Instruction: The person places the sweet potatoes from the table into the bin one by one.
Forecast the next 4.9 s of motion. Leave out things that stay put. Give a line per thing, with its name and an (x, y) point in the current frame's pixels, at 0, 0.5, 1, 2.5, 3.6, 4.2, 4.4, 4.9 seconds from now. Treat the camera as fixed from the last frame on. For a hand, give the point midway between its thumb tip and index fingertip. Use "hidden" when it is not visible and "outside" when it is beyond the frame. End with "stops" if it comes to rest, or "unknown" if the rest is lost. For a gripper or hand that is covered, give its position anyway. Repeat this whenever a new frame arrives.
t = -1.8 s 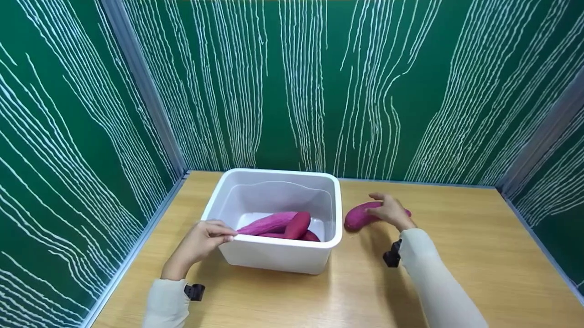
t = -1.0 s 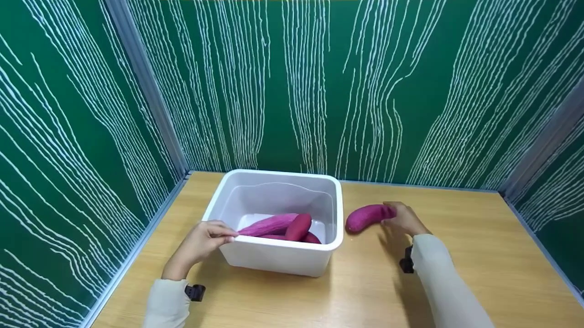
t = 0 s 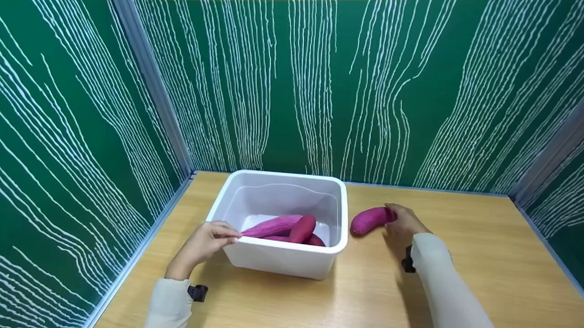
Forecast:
long curved magenta sweet potato: (381, 216) (381, 218) (381, 221) (386, 224) (390, 216) (391, 208) (389, 204) (388, 197)
right hand: (397, 213) (399, 216) (400, 221) (403, 226) (409, 218) (409, 209) (409, 206) (408, 200)

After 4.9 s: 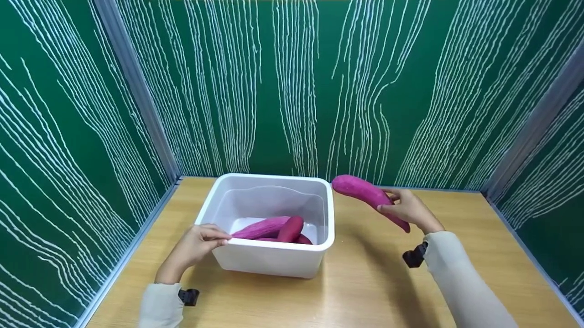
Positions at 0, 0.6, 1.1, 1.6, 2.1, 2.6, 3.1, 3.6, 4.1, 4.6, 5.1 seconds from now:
long curved magenta sweet potato: (371, 195) (368, 190) (362, 185) (352, 183) (342, 179) (328, 179) (312, 180) (302, 181) (296, 183) (291, 184) (286, 185)
right hand: (390, 197) (388, 192) (380, 186) (371, 183) (362, 180) (348, 179) (333, 179) (323, 180) (316, 180) (312, 182) (307, 183)

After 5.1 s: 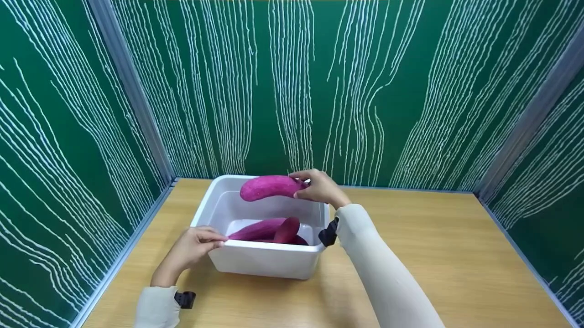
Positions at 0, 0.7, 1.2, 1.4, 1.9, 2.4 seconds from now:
long curved magenta sweet potato: (282, 186) (278, 188) (276, 189) (274, 213) stops

